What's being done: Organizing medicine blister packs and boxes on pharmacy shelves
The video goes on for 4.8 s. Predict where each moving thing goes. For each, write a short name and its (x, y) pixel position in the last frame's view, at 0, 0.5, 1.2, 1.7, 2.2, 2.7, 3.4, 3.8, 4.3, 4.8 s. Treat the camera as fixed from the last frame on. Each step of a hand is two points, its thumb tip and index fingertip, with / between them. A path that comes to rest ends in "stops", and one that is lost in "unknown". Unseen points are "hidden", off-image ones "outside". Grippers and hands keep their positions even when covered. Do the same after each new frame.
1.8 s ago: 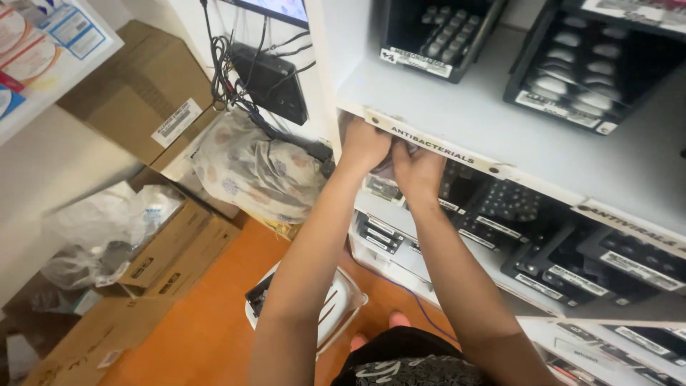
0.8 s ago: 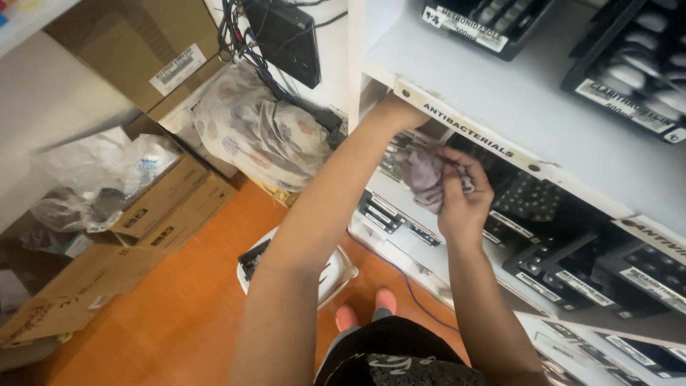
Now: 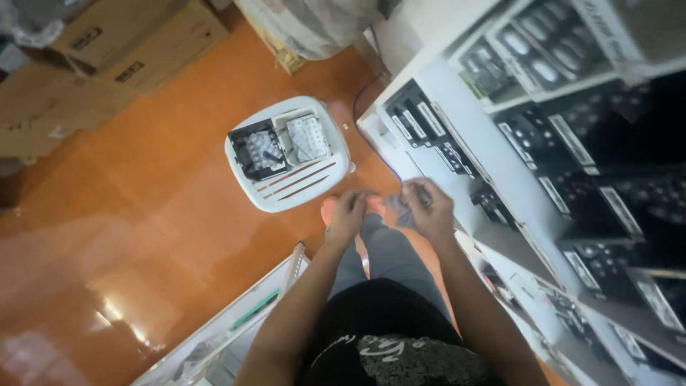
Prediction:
purple-gray cleaning cloth: (405, 208) hidden hidden hidden (341, 161) (361, 175) (478, 158) (473, 169) (356, 190) (332, 186)
black plastic bin: (257, 150) (257, 150) (257, 150) (257, 150) (257, 150) (257, 150) (257, 150) (257, 150) (257, 150) (266, 166)
cream plastic bin with blister packs: (303, 138) (303, 138) (303, 138) (303, 138) (303, 138) (303, 138) (303, 138) (303, 138) (303, 138) (307, 153)
silver blister packs of white pills: (260, 148) (260, 148) (260, 148) (260, 148) (260, 148) (260, 148) (260, 148) (260, 148) (260, 148) (266, 164)
small cut blister piece: (345, 127) (345, 127) (345, 127) hidden hidden hidden (533, 75) hidden hidden hidden
left hand: (364, 191)/(368, 196) (353, 166)/(351, 161) (345, 164)/(334, 159) (345, 167)/(339, 164) (347, 170)/(343, 166) (318, 192)/(327, 188) (527, 82)/(527, 63) (559, 43)/(572, 28) (301, 183)/(302, 173) (256, 177)/(239, 172)
right hand: (404, 188)/(405, 184) (361, 169)/(361, 165) (345, 162)/(344, 147) (343, 146)/(342, 138) (338, 150)/(338, 151) (361, 156)/(363, 159) (503, 126)/(503, 115) (495, 136)/(491, 129) (350, 166)/(354, 162) (314, 160)/(328, 151)

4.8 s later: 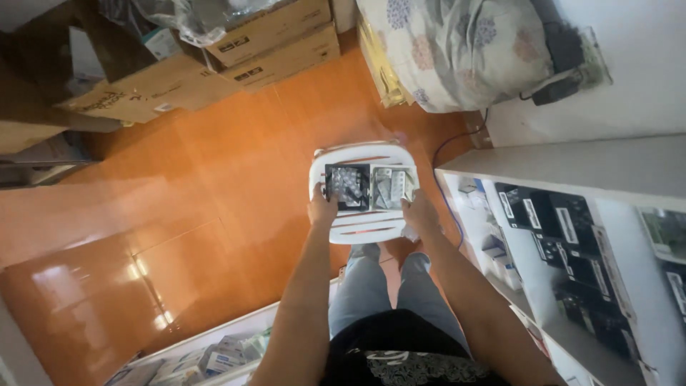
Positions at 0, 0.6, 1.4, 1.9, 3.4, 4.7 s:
purple-gray cleaning cloth: (409, 232) (415, 227) (448, 259) (453, 282) (488, 293) (459, 286)
black plastic bin: (347, 187) (337, 177) (403, 217) (420, 244) (471, 250) (445, 233)
cream plastic bin with blister packs: (392, 188) (398, 186) (422, 194) stops
silver blister packs of white pills: (347, 184) (337, 176) (399, 213) (415, 241) (464, 246) (442, 229)
left hand: (334, 194)/(318, 184) (321, 190)/(316, 183) (372, 217)/(369, 204) (393, 247)/(385, 232) (396, 201)/(394, 198) (445, 244)/(417, 244)
right hand: (402, 200)/(416, 194) (415, 201)/(419, 199) (426, 229)/(429, 203) (444, 246)/(449, 220) (492, 262)/(502, 249) (466, 253)/(479, 245)

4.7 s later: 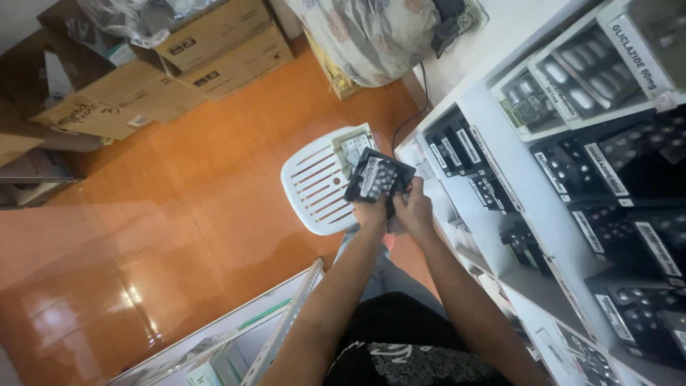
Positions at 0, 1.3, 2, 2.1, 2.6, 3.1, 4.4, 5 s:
purple-gray cleaning cloth: (397, 225) (397, 227) (397, 227) (398, 229) (398, 230) (400, 243) (396, 238) (396, 237)
black plastic bin: (379, 180) (380, 181) (380, 183) (380, 185) (380, 190) (379, 207) (376, 197) (376, 197)
silver blister packs of white pills: (377, 178) (381, 177) (378, 181) (378, 184) (358, 183) (316, 189) (318, 195) (318, 195)
silver blister pack of round pills: hidden hidden hidden hidden hidden (371, 210) (377, 198) (374, 196)
left hand: (386, 194)/(363, 201) (392, 194)/(371, 181) (386, 193)/(371, 183) (382, 194)/(368, 184) (362, 194)/(346, 183) (323, 199)/(311, 194) (373, 213)/(370, 201) (383, 217)/(373, 204)
right hand: (398, 193)/(409, 185) (399, 194)/(409, 185) (399, 195)/(409, 185) (400, 196)/(410, 186) (395, 198)/(404, 190) (396, 214)/(406, 203) (393, 205)/(403, 194) (393, 206)/(403, 194)

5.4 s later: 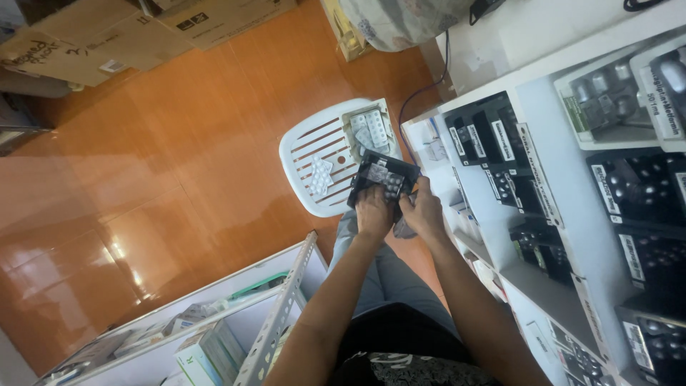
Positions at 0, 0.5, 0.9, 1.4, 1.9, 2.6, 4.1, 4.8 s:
purple-gray cleaning cloth: (404, 228) (402, 227) (409, 226) (405, 240) (402, 241) (397, 236) (385, 230) (384, 234)
black plastic bin: (385, 182) (385, 180) (394, 181) (385, 200) (384, 201) (376, 193) (365, 191) (363, 195)
silver blister pack of round pills: (386, 180) (390, 184) (390, 178) (300, 166) (309, 162) stops
left hand: (394, 204)/(383, 190) (392, 194)/(387, 180) (391, 189)/(382, 177) (304, 176)/(292, 171) (308, 172)/(296, 164) (380, 195)/(380, 179) (300, 175)/(292, 166) (363, 214)/(364, 205)
right hand: (405, 195)/(416, 182) (405, 194)/(416, 182) (411, 193)/(422, 183) (404, 209)/(414, 197) (401, 210)/(410, 196) (393, 204)/(402, 192) (382, 200)/(392, 191) (380, 203)/(391, 191)

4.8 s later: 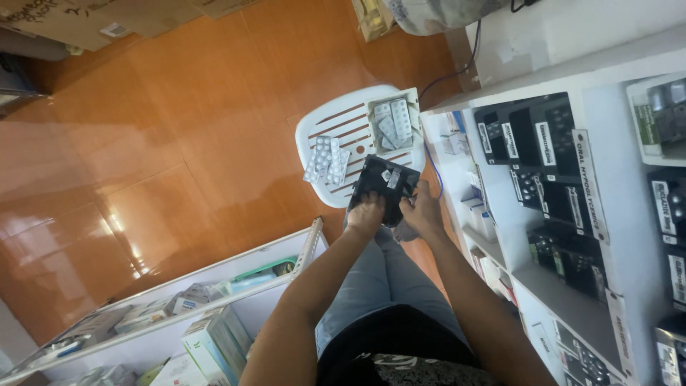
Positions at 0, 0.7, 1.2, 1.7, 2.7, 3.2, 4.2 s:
left hand: (380, 208)/(381, 198) (328, 178)/(324, 174) (320, 164)/(319, 158) (402, 189)/(387, 176) (392, 189)/(393, 186) (392, 197)/(391, 194) (323, 165)/(320, 161)
right hand: (403, 199)/(414, 187) (415, 202)/(428, 195) (414, 202)/(425, 193) (407, 204)/(418, 194) (407, 201)/(418, 189) (409, 199)/(420, 187) (414, 201)/(426, 194)

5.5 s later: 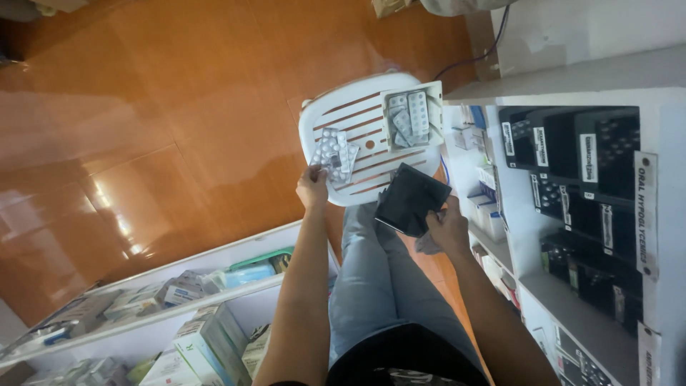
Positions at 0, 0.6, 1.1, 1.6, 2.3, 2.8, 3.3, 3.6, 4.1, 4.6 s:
purple-gray cleaning cloth: (427, 244) (453, 255) outside outside hidden hidden outside hidden hidden hidden
black plastic bin: (412, 200) (431, 205) (573, 250) outside outside outside outside outside outside outside
left hand: (324, 172)/(320, 168) (400, 195)/(385, 172) (578, 269)/(522, 186) (621, 332)/(602, 219) outside outside outside outside outside outside
right hand: (429, 213)/(442, 204) (456, 221)/(466, 206) outside (659, 327)/outside outside outside outside outside outside outside

